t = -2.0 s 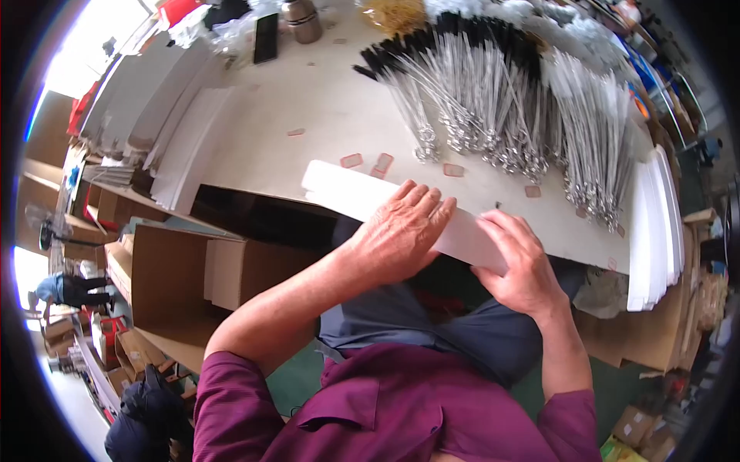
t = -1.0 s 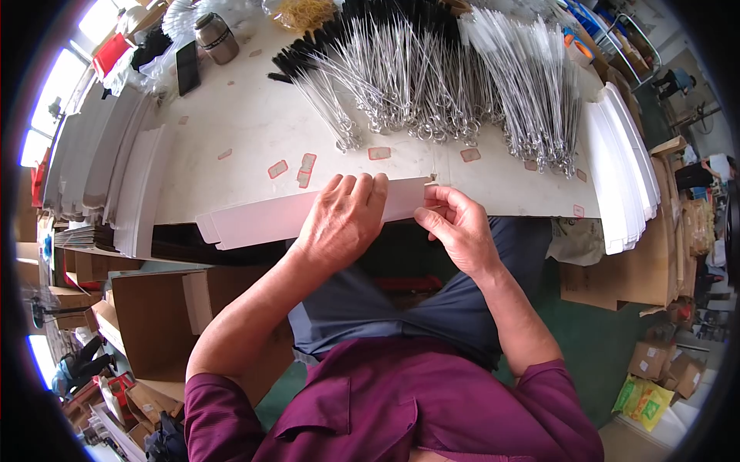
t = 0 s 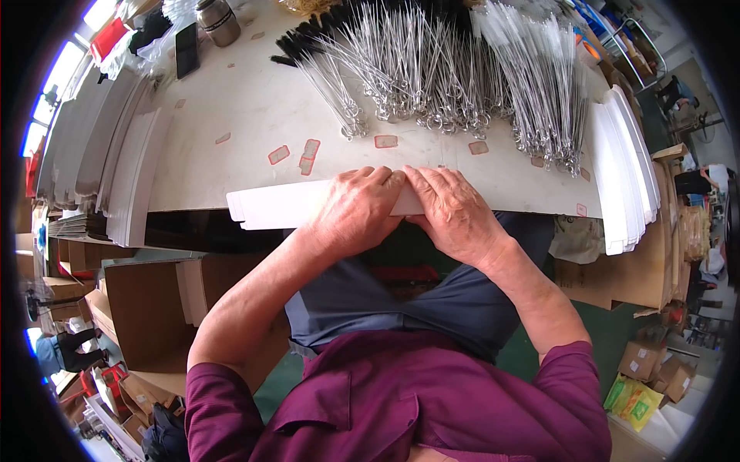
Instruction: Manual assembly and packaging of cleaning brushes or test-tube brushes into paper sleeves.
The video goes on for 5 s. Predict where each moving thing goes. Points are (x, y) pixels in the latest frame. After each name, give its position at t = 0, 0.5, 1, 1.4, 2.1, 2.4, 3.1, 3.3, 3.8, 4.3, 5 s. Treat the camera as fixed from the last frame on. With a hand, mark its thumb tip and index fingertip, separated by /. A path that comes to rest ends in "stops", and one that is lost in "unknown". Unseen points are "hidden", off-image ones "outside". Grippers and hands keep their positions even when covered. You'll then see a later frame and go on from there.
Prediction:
white paper sleeve box: (345, 199) (362, 188) (375, 183) (371, 171) (379, 187) (381, 189) (348, 254) (356, 262) (363, 270) (379, 262) (382, 266)
left hand: (395, 213)/(397, 178) (369, 208)/(373, 160) (370, 209)/(364, 161) (371, 193)/(363, 156) (341, 206)/(333, 158) (307, 209)/(303, 160) (382, 257)/(366, 217) (388, 264)/(370, 226) (397, 267)/(382, 218) (402, 267)/(393, 222) (402, 270)/(382, 230)
right hand: (412, 217)/(411, 169) (428, 210)/(431, 162) (420, 205)/(418, 158) (423, 189)/(418, 153) (424, 208)/(430, 158) (455, 207)/(470, 157) (449, 224)/(455, 196) (425, 238)/(432, 216) (414, 241)/(413, 233) (406, 252)/(407, 238) (397, 253)/(400, 251)

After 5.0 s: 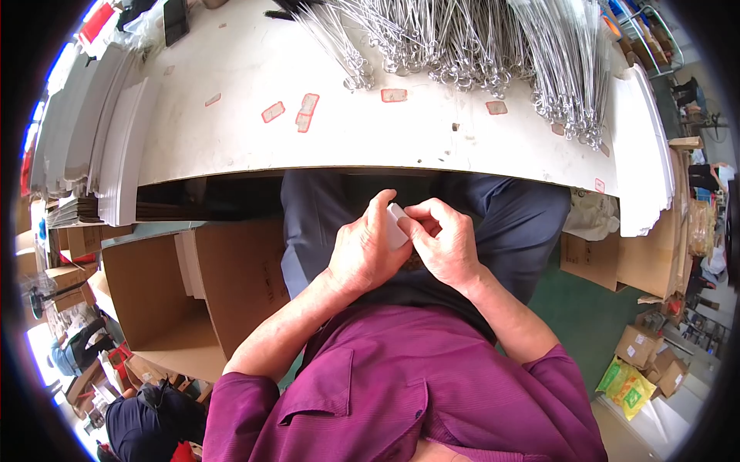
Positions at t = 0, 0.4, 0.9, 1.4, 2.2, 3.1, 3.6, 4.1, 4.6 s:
white paper sleeve box: (388, 232) (396, 236) (394, 238) (394, 241) (387, 234) (313, 240) (204, 128) (199, 113) (199, 113)
bunch of black-bristled wire brushes: hidden hidden hidden hidden hidden hidden hidden (317, 51) (289, 45)
left hand: (410, 237)/(389, 193) (409, 244)/(392, 210) (409, 248)/(393, 210) (408, 251)/(392, 214) (400, 239)/(386, 206) (337, 243)/(311, 208) (241, 52)/(208, 68) (329, 63)/(317, 79) (298, 54)/(308, 59)
right hand: (405, 218)/(408, 216) (410, 211)/(413, 222) (409, 216)/(415, 221) (406, 220)/(410, 225) (395, 236)/(396, 207) (408, 175)/(408, 156) (421, 136)/(421, 132) (418, 140)/(419, 134) (348, 89)/(342, 60)

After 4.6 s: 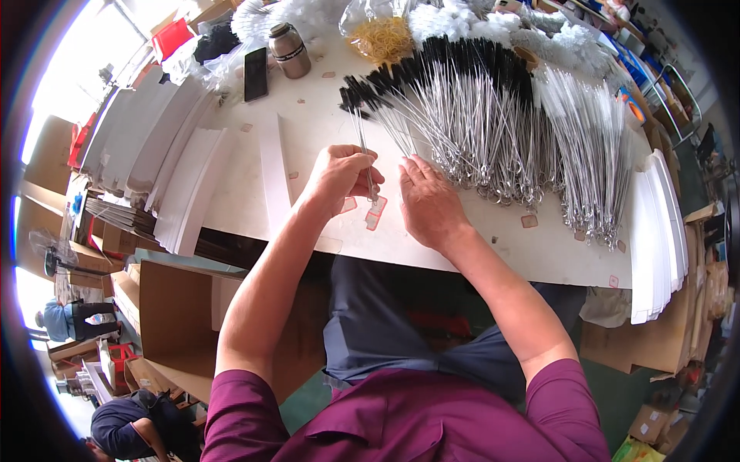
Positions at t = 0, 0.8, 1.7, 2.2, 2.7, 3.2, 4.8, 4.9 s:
bunch of black-bristled wire brushes: (362, 144) (462, 213) (584, 231) (588, 240) (587, 238) (585, 233) (611, 249) (615, 250)
left hand: (369, 155)/(376, 160) (435, 262)/(441, 267) (497, 319)/(500, 317) (560, 211)/(560, 201) (556, 218)/(557, 216) (554, 196)/(561, 192) (591, 243)/(600, 234) (593, 243)/(600, 235)
right hand: (407, 193)/(404, 164) (470, 196)/(452, 197) (592, 221)/(575, 215) (590, 236)/(577, 230) (588, 235)/(574, 232) (584, 233)/(571, 228) (615, 245)/(600, 242) (616, 246)/(601, 243)

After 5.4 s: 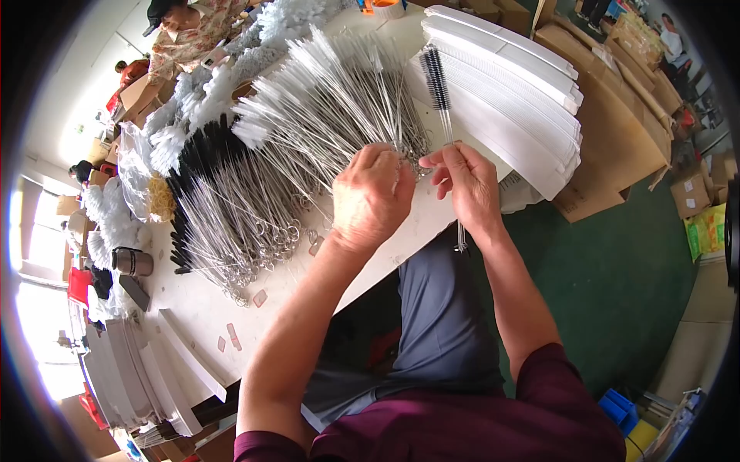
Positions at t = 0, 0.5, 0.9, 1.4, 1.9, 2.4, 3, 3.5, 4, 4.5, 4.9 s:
white paper sleeve box: (190, 356) (190, 356) (190, 356) (190, 356) (190, 356) (190, 356) (190, 356) (190, 356) (190, 356) (194, 344) (209, 335)
bunch of black-bristled wire brushes: (451, 146) (451, 149) (450, 150) (453, 131) (396, 125) (299, 185) (266, 322) (288, 325) (301, 326) (304, 338) (297, 369)
bunch of white-bristled wire brushes: hidden hidden (382, 107) (371, 84) (266, 132) (207, 336) (264, 350) (276, 336) (300, 327) (303, 340) (297, 372)
left hand: (400, 168)/(396, 161) (404, 170)/(393, 161) (400, 161)/(396, 163) (355, 126)/(350, 136) (165, 169)/(176, 174) (96, 289)/(113, 290) (187, 308)/(190, 309) (201, 303)/(199, 305) (213, 346)/(203, 353) (203, 357)/(214, 363) (208, 355)/(228, 333)
right hand: (447, 146)/(430, 161) (448, 139)/(434, 155) (447, 142)/(432, 157) (448, 122)/(432, 137) (385, 107)/(372, 120) (295, 180)/(301, 210) (270, 324)/(277, 344) (293, 330)/(298, 345) (301, 330)/(310, 341) (302, 342)/(314, 352) (294, 373)/(310, 383)

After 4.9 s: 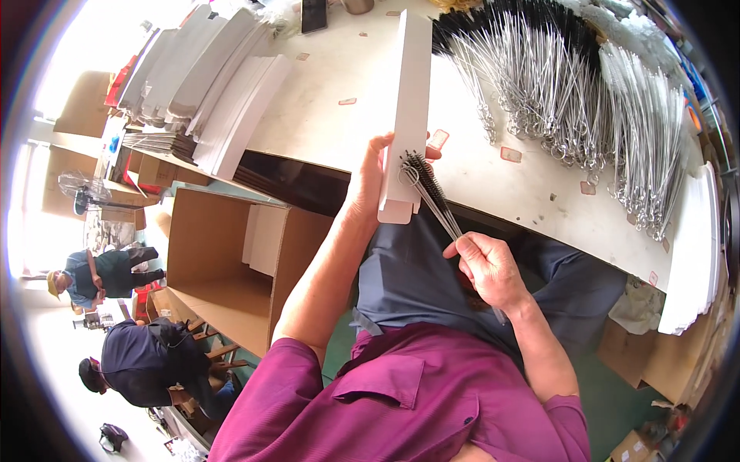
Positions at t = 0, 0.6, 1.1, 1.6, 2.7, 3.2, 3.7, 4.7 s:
white paper sleeve box: (409, 115) (367, 108) (405, 130) (417, 160) (440, 238) (442, 246) (446, 251) (473, 263)
bunch of black-bristled wire brushes: (459, 237) (467, 260) (474, 233) hidden (510, 238) (508, 238) hidden hidden
bunch of white-bristled wire brushes: (456, 239) (465, 263) (475, 237) hidden (510, 243) (510, 244) hidden hidden
left hand: (387, 127)/(422, 135) (389, 123)/(402, 116) (435, 159)/(455, 158) (453, 242)/(446, 232) (460, 250)/(456, 227) (464, 256)/(457, 232) (476, 268)/(465, 229) (488, 282)/(486, 238)
right hand: (459, 239)/(448, 259) (473, 263)/(463, 285) (466, 227)/(459, 230) (483, 250)/(490, 214) (527, 215)/(532, 219) (527, 225)/(522, 219) (511, 241)/(507, 232) (502, 266)/(504, 241)

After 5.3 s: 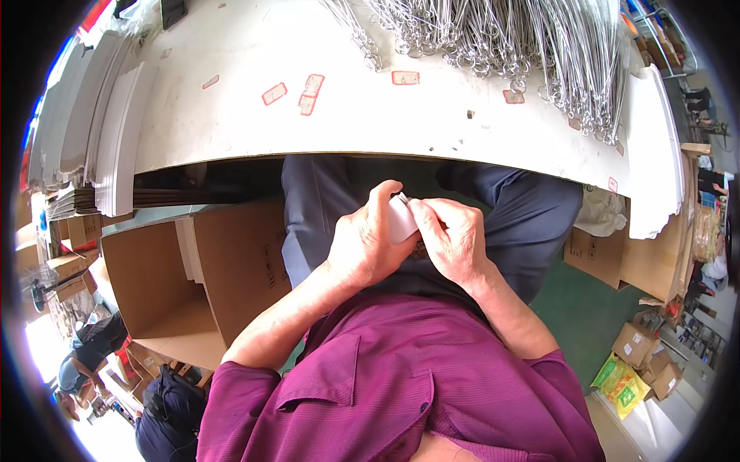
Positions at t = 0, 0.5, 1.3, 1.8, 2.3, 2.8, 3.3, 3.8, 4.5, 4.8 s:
white paper sleeve box: (393, 223) (391, 219) (390, 221) (383, 218) (143, 207) (122, 132) stops
flat white paper sleeve: hidden hidden hidden hidden hidden hidden hidden (642, 151) (644, 152) (658, 136)
left hand: (414, 230)/(393, 186) (406, 231)/(387, 197) (403, 231)/(384, 195) (401, 231)/(381, 199) (186, 173)/(178, 162) (143, 119)/(140, 99) (154, 117)/(149, 100) (258, 102)/(250, 90) (257, 104)/(251, 91) (267, 108)/(266, 91)
right hand: (414, 207)/(413, 206) (403, 197)/(406, 203) (400, 212)/(402, 194) (401, 212)/(398, 190) (412, 130)/(411, 119) (414, 129)/(413, 125) (583, 164)/(588, 162) (626, 204)/(647, 191) (632, 212)/(652, 202) (639, 196)/(663, 188)

